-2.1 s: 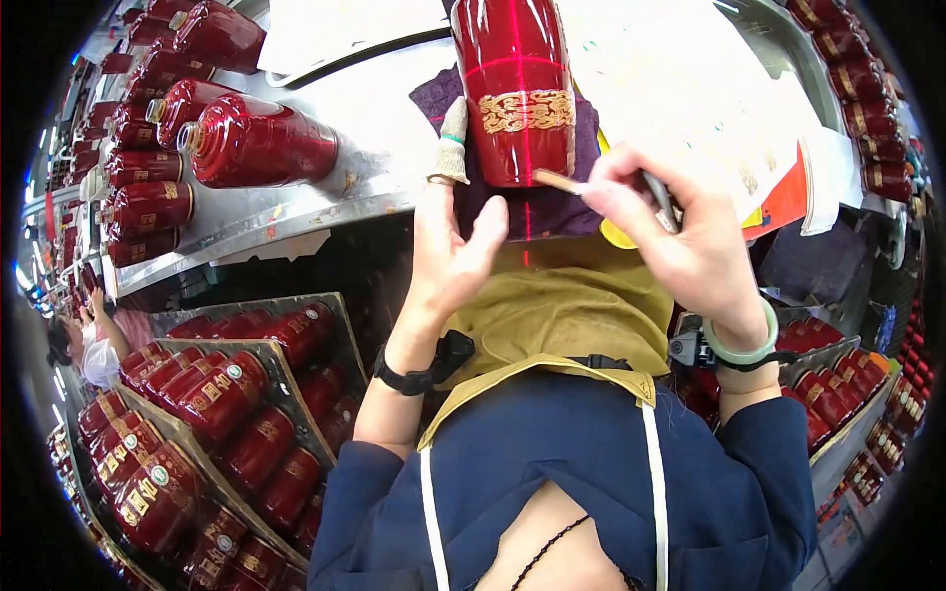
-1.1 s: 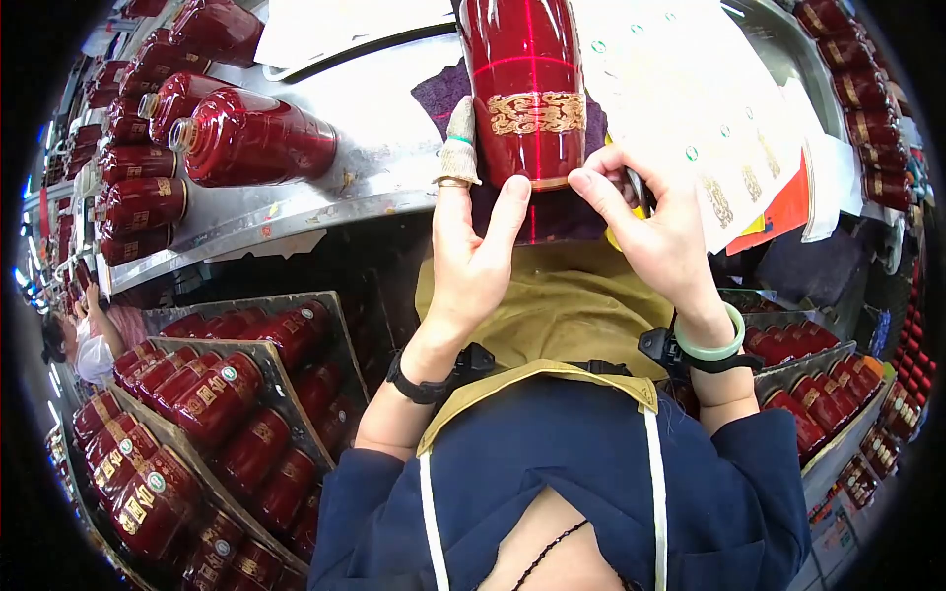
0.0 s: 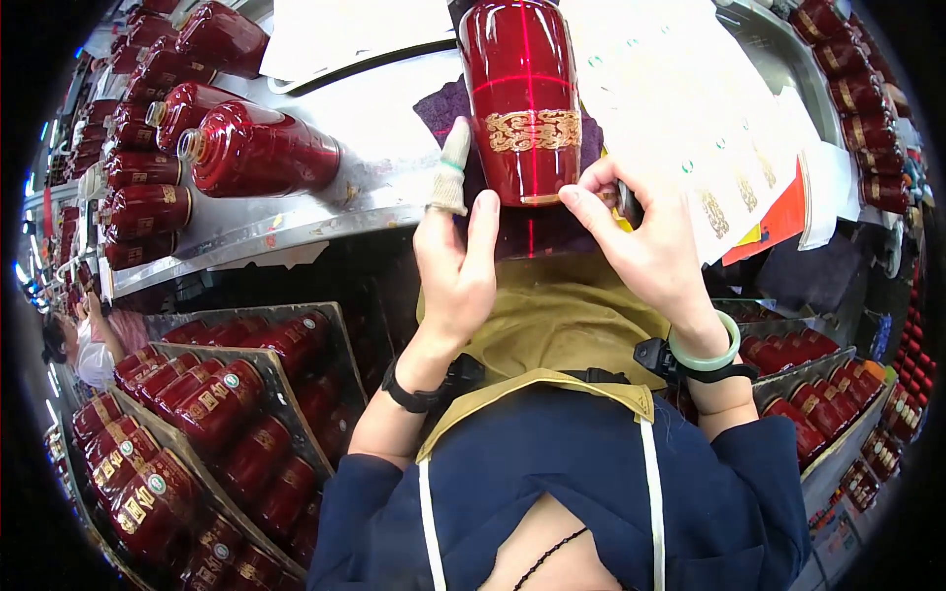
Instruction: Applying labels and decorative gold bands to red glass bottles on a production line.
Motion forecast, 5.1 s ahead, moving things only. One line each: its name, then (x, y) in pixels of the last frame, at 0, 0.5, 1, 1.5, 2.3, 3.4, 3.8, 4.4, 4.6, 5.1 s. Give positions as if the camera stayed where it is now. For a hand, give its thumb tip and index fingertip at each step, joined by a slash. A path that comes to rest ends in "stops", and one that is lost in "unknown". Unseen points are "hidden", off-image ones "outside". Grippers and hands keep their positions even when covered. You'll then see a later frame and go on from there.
thin gold band strip: (541, 198) (544, 198) (561, 196) (560, 193) (542, 201) (575, 200) (557, 200) stops
dark squeegee card: (625, 199) (624, 200) (655, 202) (647, 194) (664, 209) (692, 229) (681, 221) (689, 221) stops
left hand: (497, 198)/(463, 134) (514, 206)/(515, 188) (520, 198)/(517, 185) (520, 197)/(524, 192) (504, 200)/(489, 171) (529, 205)/(476, 123) (506, 194)/(472, 118) (509, 191)/(472, 117) (509, 190)/(472, 116) (503, 185)/(470, 118)
right hand: (567, 197)/(587, 199) (567, 195)/(589, 198) (594, 197)/(609, 196) (595, 190)/(609, 194) (601, 207)/(618, 209) (621, 217)/(636, 220) (613, 211)/(630, 214) (622, 209)/(636, 211) stops

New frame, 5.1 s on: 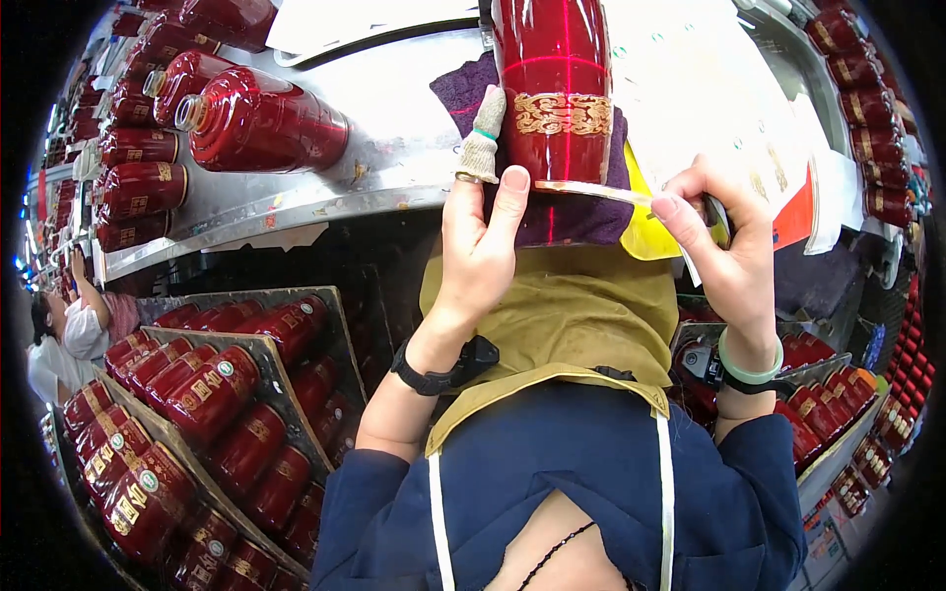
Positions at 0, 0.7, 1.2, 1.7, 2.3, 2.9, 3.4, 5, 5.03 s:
dark squeegee card: (715, 219) (706, 214) (697, 213) (691, 203) (681, 203) (673, 196) stops
left hand: (527, 170)/(494, 99) (538, 173)/(495, 94) (528, 184)/(534, 175) (520, 192)/(524, 169) (524, 180)/(528, 170) (544, 181)/(547, 171) (529, 185)/(538, 161) stops
right hand: (651, 202)/(661, 206) (645, 195)/(655, 199) (635, 195)/(647, 198) (632, 191)/(643, 198) (621, 191)/(630, 193) (619, 185)/(629, 191) stops

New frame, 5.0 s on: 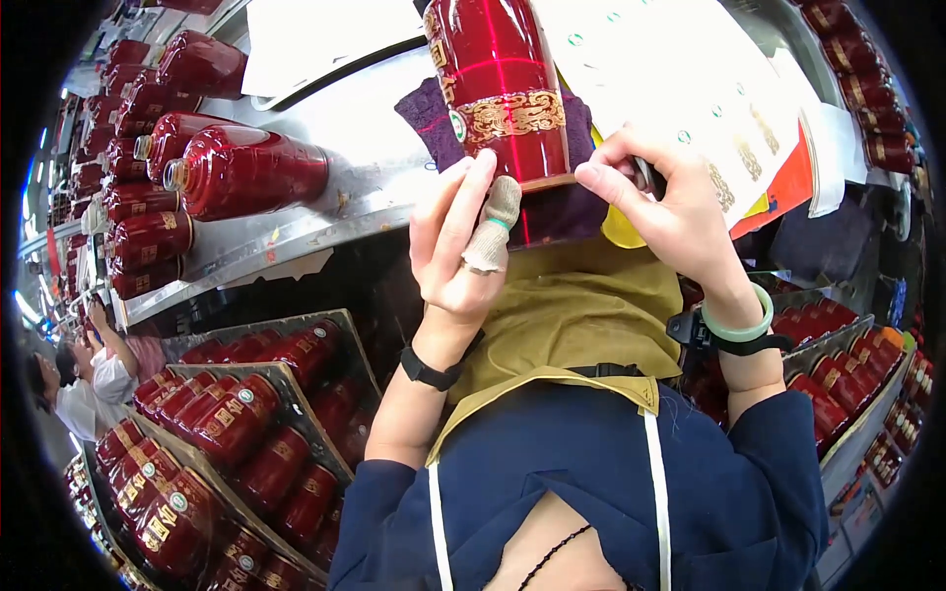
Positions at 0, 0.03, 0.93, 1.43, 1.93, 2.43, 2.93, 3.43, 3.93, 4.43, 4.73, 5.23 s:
thin gold band strip: (547, 182) (547, 182) (547, 182) (535, 185) (554, 180) (538, 185) (550, 181) (534, 184) (526, 186) (524, 187) (524, 186) (537, 185)
dark squeegee card: (645, 176) (644, 176) (645, 175) (636, 179) (637, 176) (634, 177) (629, 175) (626, 170) (605, 172) (605, 172) (605, 172) (625, 173)
left hand: (499, 191)/(495, 169) (502, 191)/(496, 165) (505, 189)/(489, 161) (487, 187)/(487, 174) (523, 185)/(522, 166) (496, 194)/(491, 163) (514, 183)/(517, 153) (488, 190)/(496, 174) (500, 188)/(489, 175) (498, 187)/(487, 168) stops
right hand: (585, 174)/(602, 178) (584, 173)/(602, 178) (582, 175)/(597, 175) (575, 180)/(591, 179) (577, 172)/(593, 172) (567, 174)/(585, 176) (564, 173)/(583, 175) (558, 167)/(585, 173) (539, 166)/(573, 179) (540, 171)/(574, 177) (541, 172)/(573, 179) (565, 169)/(576, 170)

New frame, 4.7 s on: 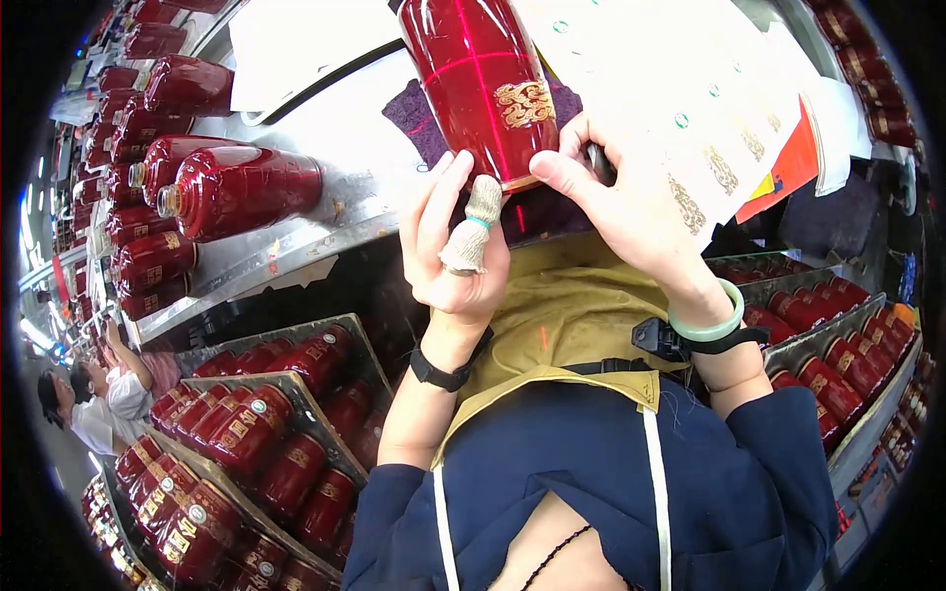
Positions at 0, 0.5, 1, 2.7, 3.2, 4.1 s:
dark squeegee card: (599, 163) (620, 163) (607, 162) (597, 164) (600, 164) (616, 191)
left hand: (489, 187)/(477, 168) (485, 187)/(473, 171) (483, 190)/(479, 175) (482, 189)/(478, 173) (482, 190)/(473, 170) (514, 194)/(479, 170)
right hand: (533, 167)/(566, 172) (557, 163)/(569, 162) (549, 176)/(558, 159) (533, 158)/(557, 166) (535, 155)/(559, 164) (602, 128)/(571, 135)

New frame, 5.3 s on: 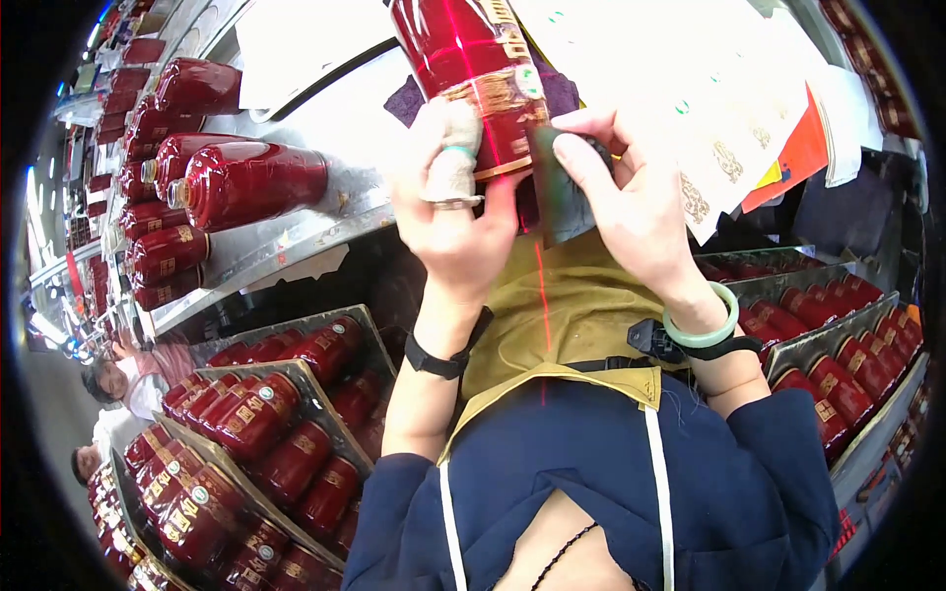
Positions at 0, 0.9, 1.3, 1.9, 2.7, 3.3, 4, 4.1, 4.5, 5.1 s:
dark squeegee card: (565, 180) (571, 179) (588, 170) (602, 152) (620, 143) (624, 97) outside outside outside outside
translucent white paper sheet: (300, 44) (300, 44) (300, 44) (300, 44) (300, 44) (300, 44) (285, 37) (283, 38) (271, 18) outside
left hand: (494, 165)/(458, 117) (504, 161)/(467, 100) (508, 160)/(445, 103) (513, 169)/(440, 108) (527, 156)/(432, 89) (338, 133)/(295, 126) (314, 84)/(300, 79) (310, 86)/(301, 78) (244, 66)/(238, 58) outside
right hand: (564, 146)/(560, 126) (575, 142)/(571, 123) (586, 133)/(584, 119) (601, 112)/(601, 101) (632, 110)/(631, 97) (637, 68)/(629, 66) outside outside outside outside

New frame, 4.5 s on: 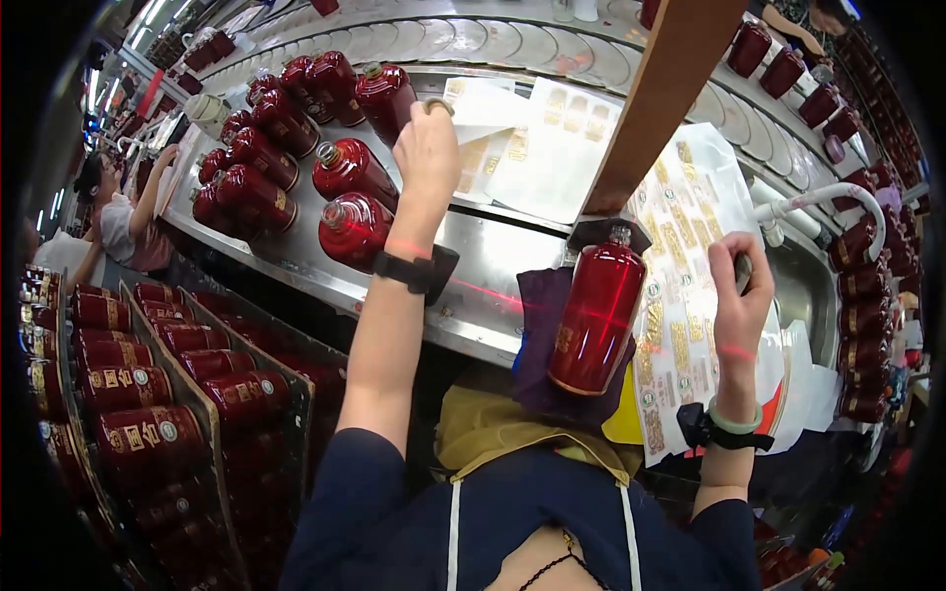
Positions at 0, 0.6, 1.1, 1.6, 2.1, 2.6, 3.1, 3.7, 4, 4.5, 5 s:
dark squeegee card: (742, 270) (760, 238) (771, 216) hidden hidden hidden (760, 390) (656, 313) stops
translucent white paper sheet: (482, 111) (558, 116) (768, 168) (850, 451) (771, 476) hidden hidden hidden hidden hidden hidden
left hand: (440, 132)/(439, 120) (585, 153)/(596, 127) (504, 214)/(470, 177) (467, 190)/(480, 174) (467, 196)/(474, 173) (600, 321)/(624, 307) (586, 288)/(571, 237) (592, 297)/(582, 250) (596, 296)/(589, 254) (594, 281)/(597, 255) (602, 287)/(594, 250)
right hand: (714, 243)/(715, 250) (596, 163)/(588, 111) (753, 199)/(748, 189) (836, 432)/(840, 437) (753, 456)/(756, 456) (752, 445)/(757, 451) (762, 362)/(767, 349) (614, 293)/(641, 269) stops

